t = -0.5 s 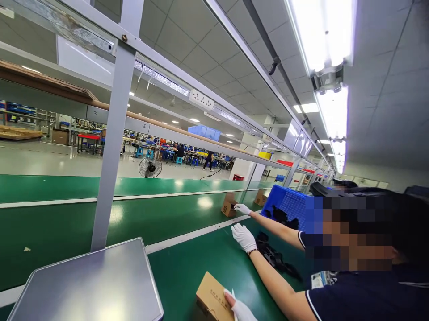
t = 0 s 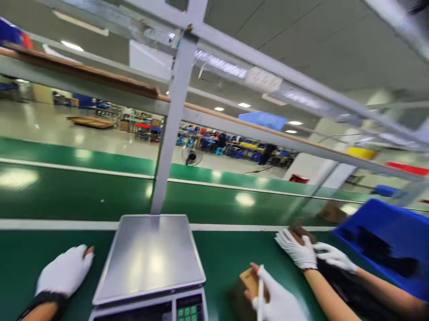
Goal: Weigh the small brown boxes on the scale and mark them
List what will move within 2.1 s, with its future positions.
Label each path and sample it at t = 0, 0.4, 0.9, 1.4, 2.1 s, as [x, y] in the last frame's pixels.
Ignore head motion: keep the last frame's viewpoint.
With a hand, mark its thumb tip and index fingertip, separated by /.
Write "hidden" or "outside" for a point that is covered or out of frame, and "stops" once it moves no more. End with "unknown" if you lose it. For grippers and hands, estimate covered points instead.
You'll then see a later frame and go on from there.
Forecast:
small brown cardboard box: [251, 287] [183, 239] [165, 253] [165, 253] [168, 248]
white pen: [260, 294] [192, 236] [212, 283] [236, 264] [186, 216]
left hand: [88, 252]/[82, 267] [89, 251]/[80, 266] [90, 249]/[80, 267] [87, 261]/[85, 268] [173, 259]/[155, 222]
right hand: [258, 255]/[260, 238] [186, 236]/[190, 216] [214, 274]/[212, 272] [220, 261]/[218, 278] [168, 220]/[172, 240]

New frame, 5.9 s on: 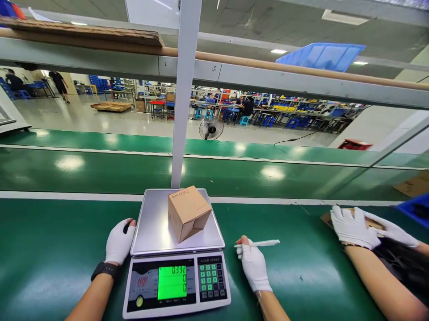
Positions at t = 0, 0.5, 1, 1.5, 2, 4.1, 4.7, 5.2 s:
small brown cardboard box: hidden hidden hidden hidden hidden [253, 234] [192, 215] [192, 215]
white pen: [258, 243] [253, 195] [201, 182] [202, 182] [205, 181] [270, 231] [220, 201] [250, 266]
left hand: [133, 221]/[133, 221] [190, 217]/[167, 187] [188, 218]/[172, 189] [188, 218]/[172, 190] [188, 219]/[172, 190] [135, 223]/[134, 218] [128, 225]/[128, 222] [132, 224]/[131, 223]
right hand: [244, 236]/[237, 247] [237, 191]/[227, 201] [184, 185]/[189, 203] [187, 184]/[190, 201] [188, 184]/[191, 200] [261, 227]/[262, 217] [220, 199]/[218, 192] [234, 248]/[228, 249]

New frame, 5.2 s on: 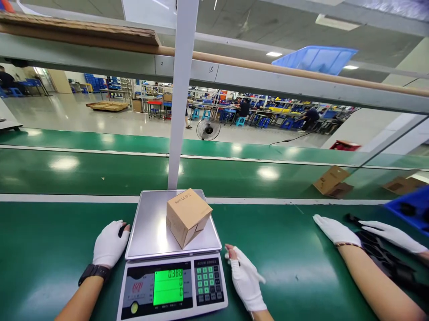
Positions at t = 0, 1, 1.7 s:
white pen: [247, 268] [201, 181] [205, 180]
left hand: [127, 226]/[126, 226] [184, 222]/[178, 196] [185, 222]/[178, 196]
right hand: [231, 250]/[225, 251] [185, 188]/[188, 202] [188, 186]/[190, 200]

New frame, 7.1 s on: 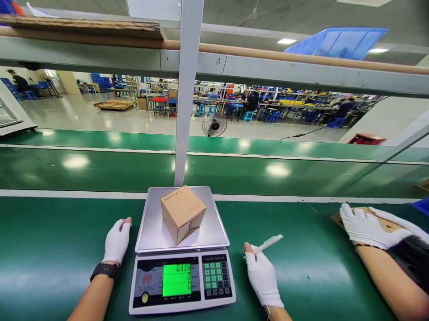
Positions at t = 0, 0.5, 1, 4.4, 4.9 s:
small brown cardboard box: [183, 214] [186, 206] [184, 206] hidden hidden
white pen: [265, 245] [243, 208] [195, 179] hidden [257, 240]
left hand: [129, 218]/[130, 225] [190, 218]/[168, 189] [183, 220]/[168, 189] unknown
right hand: [246, 244]/[244, 251] [207, 204]/[208, 206] [177, 186]/[182, 201] [236, 215]/[234, 214] [241, 234]/[238, 247]

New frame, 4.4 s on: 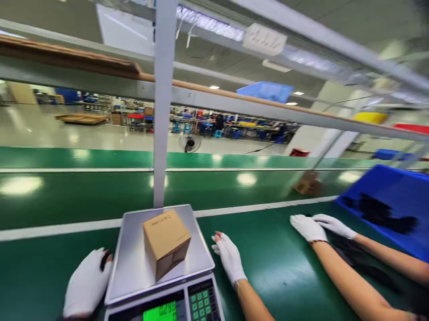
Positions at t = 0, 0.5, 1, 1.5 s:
small brown cardboard box: [166, 243] [166, 243] [168, 233] [167, 233]
white pen: hidden [238, 257] [199, 212] [183, 204]
right hand: [217, 233]/[214, 232] [223, 253]/[221, 268] [175, 219]/[181, 231] [163, 211]/[169, 229]

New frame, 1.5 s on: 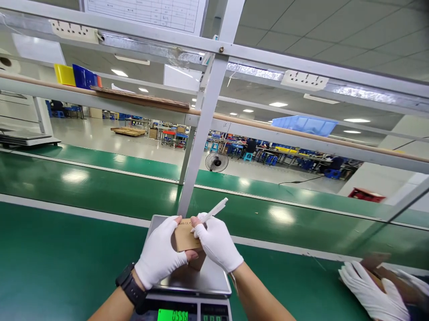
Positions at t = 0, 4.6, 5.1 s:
right hand: [193, 216]/[195, 234] [236, 265]/[235, 263] unknown

